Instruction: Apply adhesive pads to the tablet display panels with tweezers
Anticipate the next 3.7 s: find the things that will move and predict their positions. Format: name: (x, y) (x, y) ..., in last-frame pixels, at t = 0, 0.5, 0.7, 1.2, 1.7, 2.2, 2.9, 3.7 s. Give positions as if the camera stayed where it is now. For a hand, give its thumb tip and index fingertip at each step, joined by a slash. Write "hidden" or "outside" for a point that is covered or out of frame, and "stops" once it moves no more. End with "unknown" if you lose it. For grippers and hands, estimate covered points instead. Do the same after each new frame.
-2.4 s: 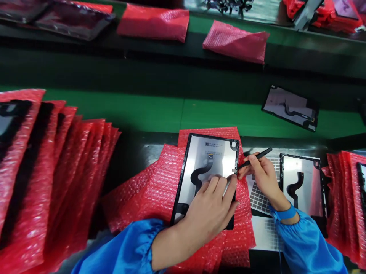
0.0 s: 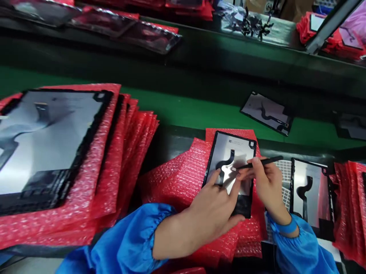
black tweezers: (259, 163) (233, 143) (232, 143) (232, 142) (262, 159) (268, 170) (264, 164) (268, 161)
tablet display panel with flex cable: (231, 172) (231, 172) (231, 172) (231, 172) (229, 177) (235, 168) (241, 170) (25, 129)
red bubble wrap bag: (231, 181) (231, 181) (231, 181) (231, 181) (229, 185) (236, 177) (240, 175) (35, 143)
left hand: (244, 216)/(238, 177) (240, 206)/(229, 171) (240, 205)/(230, 170) (239, 201)/(229, 169) (212, 159)/(201, 165) (220, 153)/(213, 149) (240, 146)/(235, 141) outside
right hand: (253, 157)/(248, 164) (225, 137)/(224, 146) (224, 137)/(223, 146) (223, 138)/(222, 146) (261, 150)/(254, 155) (273, 167)/(262, 166) (274, 162)/(265, 161) (271, 160)/(265, 158)

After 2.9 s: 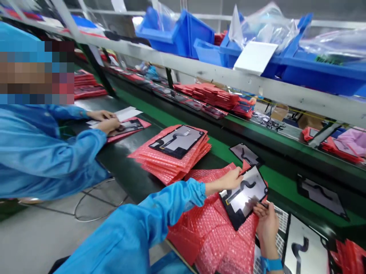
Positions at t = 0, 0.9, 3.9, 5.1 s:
black tweezers: (263, 205) (269, 210) (223, 220) (274, 230)
tablet display panel with flex cable: (245, 196) (178, 138) (162, 120) (162, 120)
tablet display panel with flex cable: (247, 156) (247, 156) (216, 141) (226, 201)
tablet display panel with flex cable: (321, 196) (321, 196) (321, 196) (259, 164)
red bubble wrap bag: (243, 199) (176, 142) (160, 125) (160, 125)
left hand: (248, 179)/(245, 176) (176, 121)/(174, 120) (209, 134)/(207, 133) (244, 160)/(240, 159)
right hand: (270, 203)/(265, 205) (271, 208)/(267, 208) (214, 219)/(220, 220) (267, 223)/(263, 229)

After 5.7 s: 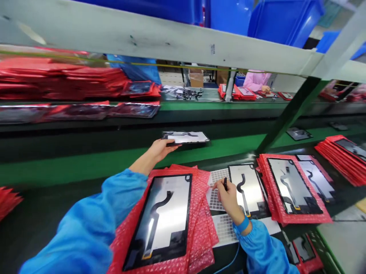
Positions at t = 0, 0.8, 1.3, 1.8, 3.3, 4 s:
black tweezers: (225, 184) hidden hidden (287, 183) (211, 177) (201, 183)
tablet display panel with flex cable: (185, 138) (318, 187) (301, 185) (287, 183) stops
left hand: (177, 138)/(178, 138) (240, 254)/(251, 233) unknown
right hand: (217, 180)/(215, 189) (325, 180)/(325, 175) unknown

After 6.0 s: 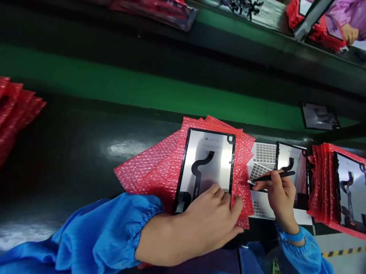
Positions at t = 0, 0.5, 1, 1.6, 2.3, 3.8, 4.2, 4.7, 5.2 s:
black tweezers: (273, 177) (211, 141) (207, 142) (206, 142) (251, 144) (255, 162) stops
tablet display panel with flex cable: (206, 171) (206, 171) (206, 171) (206, 171) (206, 171) (209, 172) (209, 174) (174, 155) (148, 154)
red bubble wrap bag: (208, 174) (208, 174) (208, 174) (208, 174) (208, 174) (207, 179) (208, 178) (173, 161) (146, 159)
left hand: (239, 227)/(235, 201) (213, 207)/(216, 168) (208, 192)/(211, 172) (206, 184)/(209, 175) (209, 205)/(218, 166) (191, 159)/(184, 157) (187, 149)/(177, 156) (149, 134)/(141, 116) unknown
right hand: (272, 172)/(267, 175) (203, 134)/(206, 145) (199, 135)/(202, 144) (199, 136)/(202, 143) (248, 136)/(243, 142) (257, 158)/(249, 160) stops

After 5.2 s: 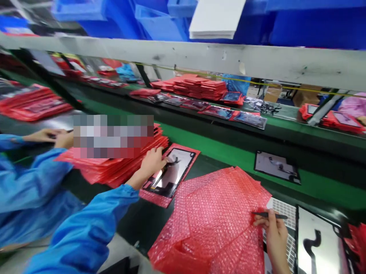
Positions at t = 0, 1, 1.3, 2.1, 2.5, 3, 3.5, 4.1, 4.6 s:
black tweezers: (271, 215) (273, 217) (276, 217) (293, 220) (291, 226) (290, 216) (288, 214) (268, 208) (268, 209)
tablet display panel with flex cable: (195, 183) (170, 172) stops
tablet display panel with flex cable: (277, 167) (262, 157) (236, 184) (224, 206) (221, 205) (220, 208) (225, 215) (230, 210) (230, 210)
red bubble wrap bag: (192, 186) (166, 174) stops
red bubble wrap bag: (220, 213) (220, 213) (220, 213) (220, 213) (223, 210) (221, 211) (227, 218) (232, 213) (232, 213)
right hand: (270, 210)/(265, 212) (277, 212)/(269, 215) (281, 212)/(272, 215) (296, 215)/(287, 217) (290, 220)/(286, 223) (285, 209)/(283, 214) (287, 207)/(285, 214) (267, 201)/(265, 209) (266, 203)/(263, 210)

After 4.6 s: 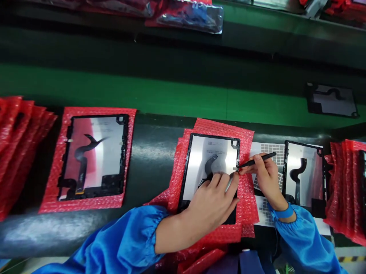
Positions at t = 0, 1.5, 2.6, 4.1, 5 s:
black tweezers: (257, 160) (283, 207) (210, 148) (241, 155) hidden
tablet display panel with flex cable: (210, 178) (210, 178) (210, 178) (212, 171) (75, 153)
red bubble wrap bag: (213, 181) (213, 181) (213, 181) (210, 174) (47, 179)
left hand: (234, 197)/(235, 174) (241, 234)/(249, 213) (219, 214)/(217, 173) (190, 154)/(190, 153) (22, 121)/(25, 116)
right hand: (255, 155)/(251, 160) (279, 204)/(274, 204) (201, 140)/(205, 149) (234, 151)/(233, 152) unknown

